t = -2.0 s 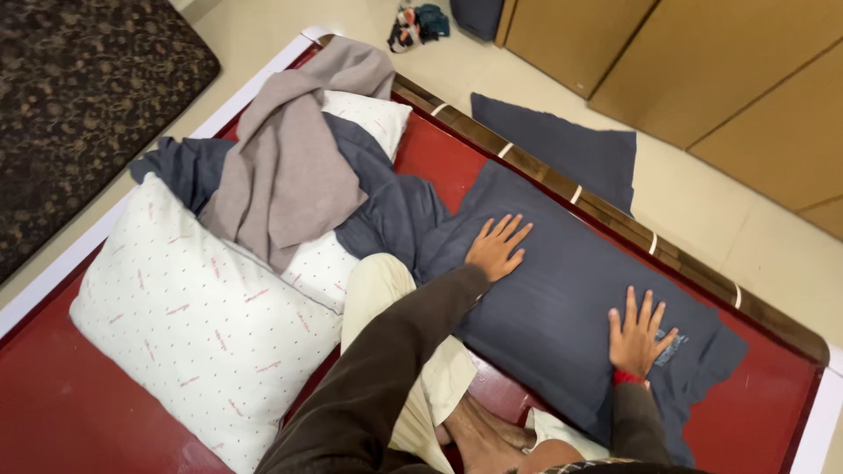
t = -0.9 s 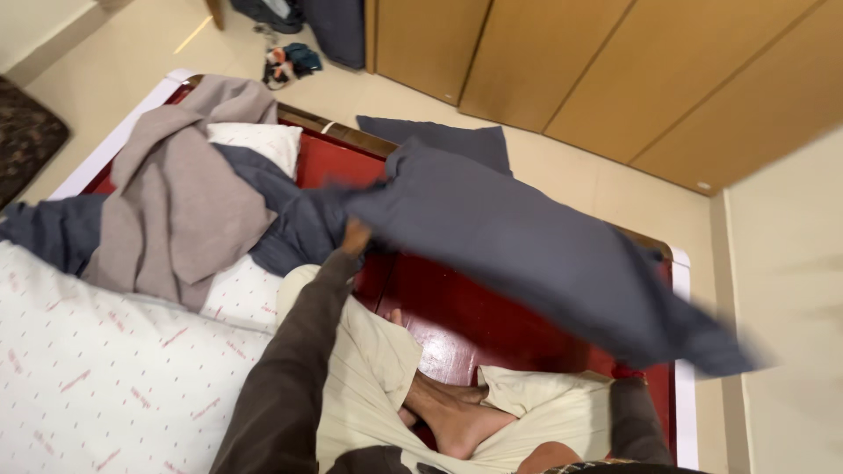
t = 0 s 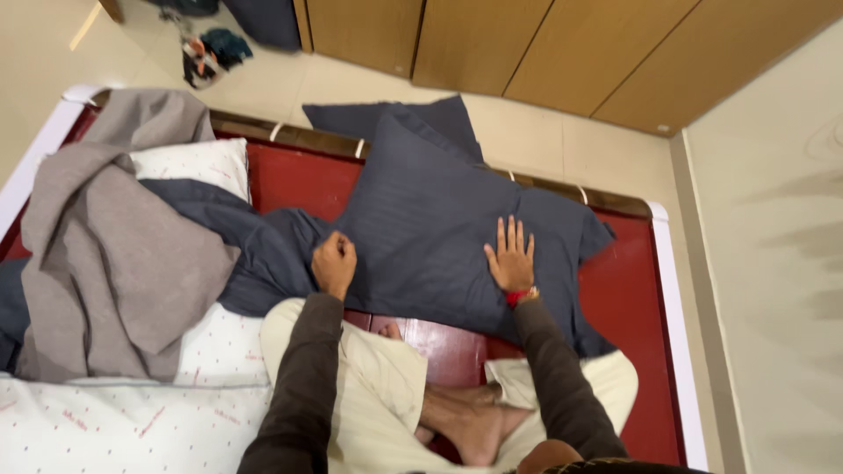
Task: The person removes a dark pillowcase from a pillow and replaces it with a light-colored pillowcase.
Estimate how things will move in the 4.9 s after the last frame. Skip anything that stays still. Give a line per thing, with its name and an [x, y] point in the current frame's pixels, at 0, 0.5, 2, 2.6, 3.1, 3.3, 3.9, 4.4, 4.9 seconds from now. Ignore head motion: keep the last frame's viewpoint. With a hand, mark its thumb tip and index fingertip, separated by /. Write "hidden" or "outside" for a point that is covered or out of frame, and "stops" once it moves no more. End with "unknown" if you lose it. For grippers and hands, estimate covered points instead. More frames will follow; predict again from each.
dark navy pillow: [454, 237] [469, 265] [476, 253] [473, 250] [473, 245] [474, 251] [466, 251] [466, 251] [466, 73]
left hand: [345, 243]/[344, 245] [376, 282]/[364, 262] [431, 259]/[430, 229] [420, 238]/[419, 208] [381, 246]/[363, 228] [375, 245]/[365, 245] [368, 238]/[354, 245] [367, 226]/[361, 231] [305, 54]/[278, 44]
right hand: [485, 247]/[502, 220] [500, 308]/[504, 273] [514, 270]/[531, 242] [532, 244]/[545, 221] [564, 275]/[584, 267] [577, 284]/[580, 284] [575, 278]/[577, 284] [583, 272]/[588, 291] [627, 129]/[652, 126]

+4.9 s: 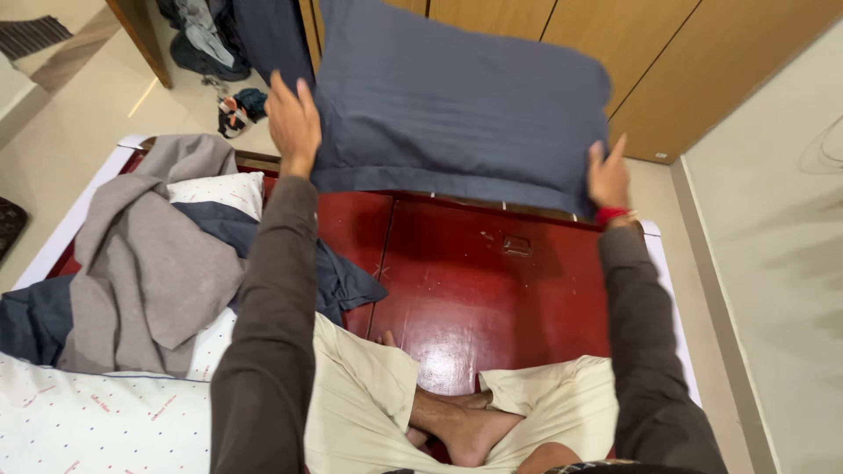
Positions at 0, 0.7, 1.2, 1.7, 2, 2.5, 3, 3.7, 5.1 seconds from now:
dark navy pillow: [458, 112] [424, 156] stops
white dotted pillow: [215, 323] [215, 323] [215, 323] [215, 323] [215, 323] [215, 323] [165, 276] [343, 135] [460, 271]
dark navy pillowcase: [323, 276] [276, 272] [263, 273] [241, 268] [177, 255] [68, 347] [86, 350] [90, 345] [125, 335]
light taupe pillowcase: [151, 270] [151, 270] [151, 270] [120, 288] [75, 324] [118, 411] [141, 419] [139, 420] [128, 419]
left hand: [305, 95]/[284, 88] [373, 300]/[370, 281] [250, 241]/[249, 238] [224, 280]/[216, 270] [91, 271]/[85, 269] [45, 424]/[19, 429] [64, 424]/[39, 434] [58, 421]/[12, 432] [367, 258]/[359, 240]
right hand: [593, 151]/[618, 149] [463, 329]/[473, 301] [463, 332]/[475, 303] [449, 326]/[461, 299] [453, 331]/[465, 303] [387, 326]/[381, 317] [230, 325]/[251, 310] [447, 245]/[435, 230] [554, 302]/[564, 308]

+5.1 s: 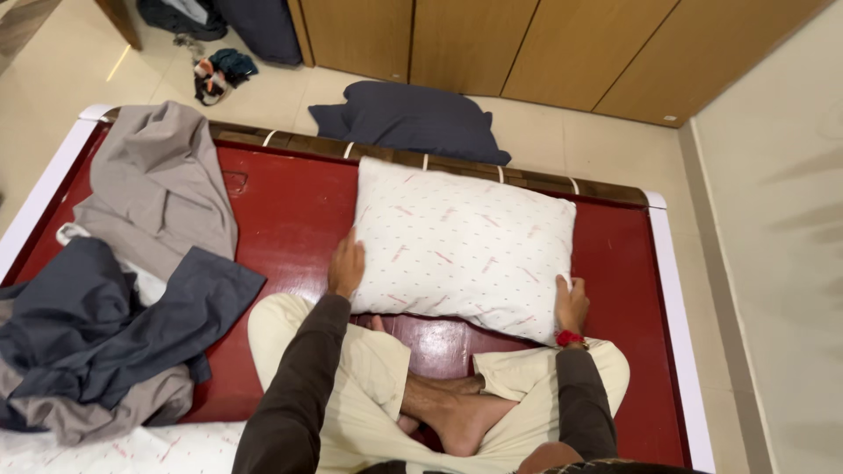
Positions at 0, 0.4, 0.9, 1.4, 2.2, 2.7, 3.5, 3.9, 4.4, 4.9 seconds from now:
left hand: [364, 236]/[355, 217] [360, 239]/[353, 226] [362, 236]/[355, 223] [360, 238]/[350, 228] [340, 229]/[344, 228] [366, 231]/[359, 213] [409, 250]/[405, 220] [404, 250]/[401, 220] [403, 254]/[400, 225] [400, 256]/[397, 227]
right hand: [558, 276]/[568, 281] [554, 212]/[575, 182] [482, 219]/[495, 194] [415, 230]/[427, 200] [412, 254]/[424, 220] [454, 260]/[456, 232] [514, 259]/[531, 235] stops

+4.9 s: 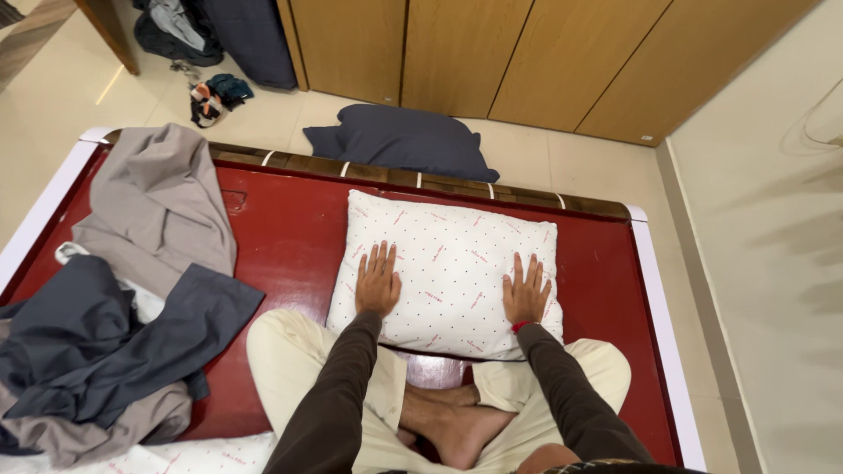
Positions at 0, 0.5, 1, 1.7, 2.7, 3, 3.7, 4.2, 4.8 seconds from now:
left hand: [395, 274]/[392, 245] [395, 274]/[392, 244] [391, 271]/[389, 243] [389, 259]/[387, 232] [353, 247]/[361, 237] [377, 252]/[369, 229] [397, 259]/[395, 234] [393, 269]/[391, 241] [369, 276]/[370, 252]
right hand: [505, 278]/[518, 254] [507, 280]/[519, 255] [507, 278]/[519, 253] [503, 259]/[517, 231] [389, 245]/[399, 217] [392, 255]/[401, 227] [480, 275]/[494, 252] [481, 291]/[490, 265] [516, 300]/[527, 273]

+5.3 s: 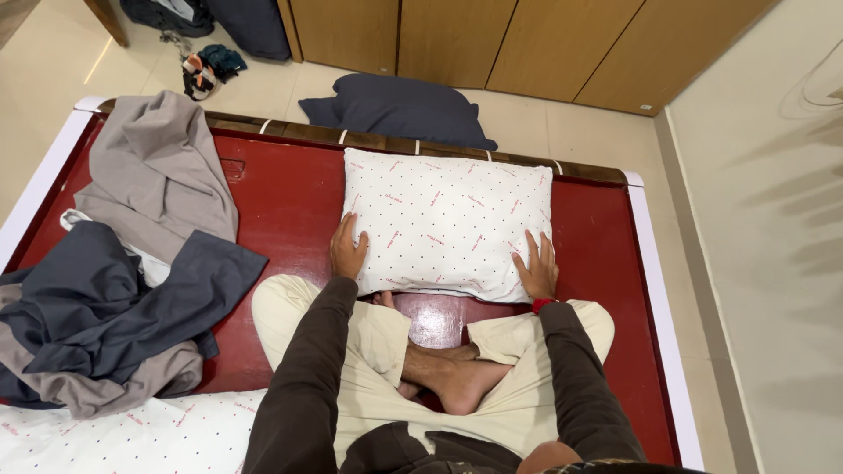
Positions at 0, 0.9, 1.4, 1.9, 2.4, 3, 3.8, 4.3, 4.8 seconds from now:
left hand: [363, 234]/[353, 215] [411, 222]/[404, 197] [369, 205]/[357, 185] [347, 209]/[348, 225] [327, 197]/[335, 198] [339, 224]/[340, 228] [353, 225]/[347, 239] [430, 199]/[422, 171] [422, 222]/[415, 195]
right hand: [513, 255]/[528, 231] [471, 240]/[480, 216] [515, 214]/[528, 197] [542, 226]/[539, 238] [591, 239]/[585, 245] [400, 212]/[404, 187] [546, 227]/[567, 212] [481, 201]/[489, 180] [477, 222]/[485, 198]

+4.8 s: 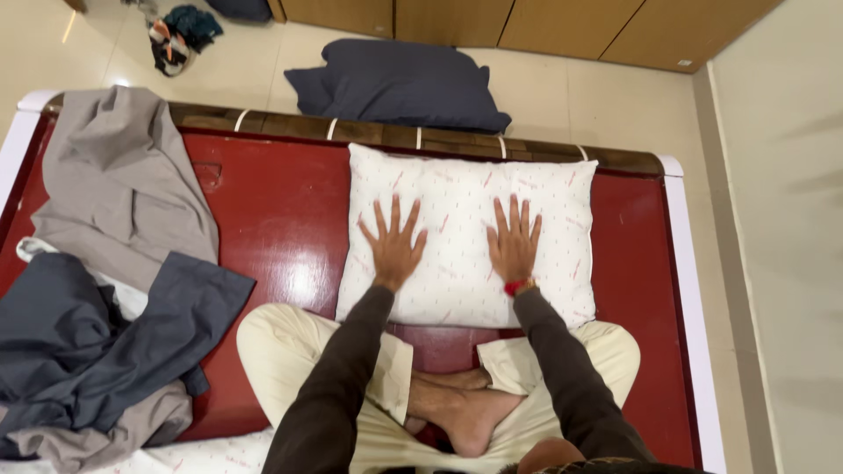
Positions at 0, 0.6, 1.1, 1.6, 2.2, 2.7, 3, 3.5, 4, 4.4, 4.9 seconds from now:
left hand: [426, 230]/[417, 201] [417, 240]/[409, 208] [396, 248]/[389, 218] [317, 232]/[331, 222] [342, 232]/[347, 228] [345, 232]/[350, 230] [346, 236]/[349, 233] [343, 237]/[346, 236] [402, 173]/[383, 138] [424, 190]/[412, 166] [415, 194]/[407, 166]
right hand: [488, 226]/[497, 200] [498, 227]/[501, 202] [451, 259]/[466, 218] [368, 270]/[366, 231] [370, 228]/[375, 192] [469, 240]/[487, 207] [538, 236]/[565, 213] [556, 249]/[578, 237] [582, 182]/[615, 155] [526, 196]/[540, 176] [518, 195]/[532, 174]

